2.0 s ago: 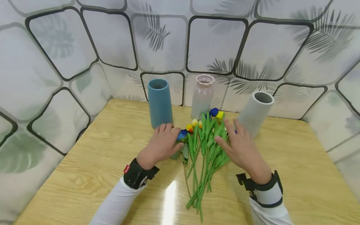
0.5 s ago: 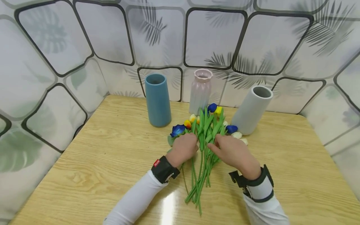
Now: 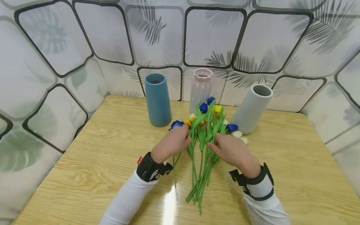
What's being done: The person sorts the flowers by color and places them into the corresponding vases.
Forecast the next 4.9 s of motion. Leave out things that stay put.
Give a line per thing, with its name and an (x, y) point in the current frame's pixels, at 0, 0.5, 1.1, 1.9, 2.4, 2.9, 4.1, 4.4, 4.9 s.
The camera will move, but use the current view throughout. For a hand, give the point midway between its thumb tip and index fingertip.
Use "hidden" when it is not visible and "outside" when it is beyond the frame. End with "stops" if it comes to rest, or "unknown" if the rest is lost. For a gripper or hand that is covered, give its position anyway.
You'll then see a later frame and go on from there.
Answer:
blue tulip: (193, 127) (199, 117) (204, 112) (159, 117) (149, 88) (158, 68) (150, 75) stops
left hand: (188, 138) (194, 130) (195, 122) (165, 101) (154, 83) (157, 77) (150, 91) (146, 97) (143, 99)
right hand: (211, 146) (211, 145) (211, 144) (210, 144) (210, 144) (210, 139) (212, 139) (210, 142) (221, 132)

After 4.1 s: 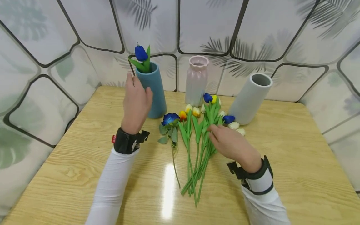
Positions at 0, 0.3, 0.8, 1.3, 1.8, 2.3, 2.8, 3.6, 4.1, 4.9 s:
blue tulip: (210, 122) (210, 122) (210, 122) (210, 122) (210, 124) (211, 123) (218, 121) (214, 91) (189, 60) (162, 53)
left hand: (142, 82) (137, 89) (133, 91) (132, 91) (130, 90) (133, 91) (162, 107) (169, 114) (169, 116) (166, 120)
right hand: (208, 133) (206, 135) (218, 126) (213, 134) (212, 136) (216, 134) (222, 129) (220, 108) (190, 78) (148, 61)

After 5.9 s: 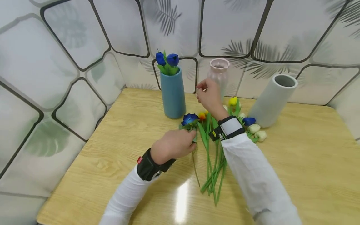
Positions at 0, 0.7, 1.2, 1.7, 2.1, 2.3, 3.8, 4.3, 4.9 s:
blue rose: (193, 137) (193, 139) (192, 134) (189, 124) (197, 114) (200, 107) (165, 41) (174, 54) (177, 59)
left hand: (194, 144) (191, 148) (190, 143) (181, 134) (189, 126) (194, 121) (171, 51) (172, 60) (175, 70)
right hand: (199, 88) (221, 105) (226, 104) (231, 103) (234, 103) (236, 103) stops

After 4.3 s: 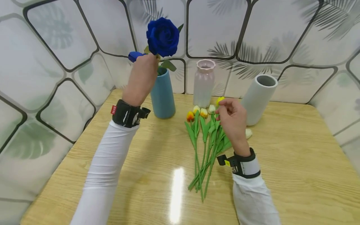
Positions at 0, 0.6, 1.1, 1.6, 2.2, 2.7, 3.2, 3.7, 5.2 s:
blue rose: (160, 55) (163, 60) (160, 64) stops
blue tulip: (222, 136) (222, 136) (222, 136) (222, 136) (222, 136) (222, 136) (221, 137) (217, 135) (121, 44)
left hand: (158, 61) (161, 71) (159, 75) (163, 93) (167, 98) (173, 102) (216, 156) (210, 152) (139, 64)
right hand: (220, 105) (221, 104) (221, 104) (221, 104) (250, 100) (238, 116) (242, 112) stops

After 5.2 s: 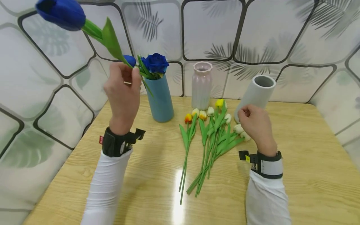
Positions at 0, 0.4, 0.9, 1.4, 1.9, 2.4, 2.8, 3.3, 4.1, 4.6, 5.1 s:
blue tulip: (114, 50) (116, 40) (129, 39) (145, 71) (148, 72) stops
pale yellow tulip: (190, 139) (190, 139) (190, 139) (190, 139) (190, 139) (190, 139) (190, 139) (189, 137) (188, 117) (204, 106) (183, 43)
left hand: (133, 70) (133, 52) (141, 54) (152, 78) (149, 83) (172, 118) (183, 140) (186, 151) (186, 134) (193, 114) (194, 60)
right hand: (240, 112) (239, 112) (239, 113) (239, 113) (238, 113) (237, 113) (234, 113) (232, 114) (219, 116) (219, 118) (219, 120)

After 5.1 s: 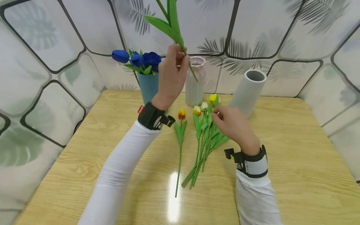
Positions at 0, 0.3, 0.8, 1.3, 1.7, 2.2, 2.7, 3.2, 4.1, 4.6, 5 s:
pale yellow tulip: (176, 36) (191, 15) (204, 52) stops
orange-yellow tulip: (181, 144) (181, 144) (181, 144) (181, 144) (181, 144) (181, 144) (183, 141) (181, 124) (185, 102) (182, 107) (176, 63)
left hand: (187, 54) (193, 30) (195, 66) (192, 75) (189, 90) (182, 140) (183, 148) (182, 134) (190, 115) (189, 109) (187, 67)

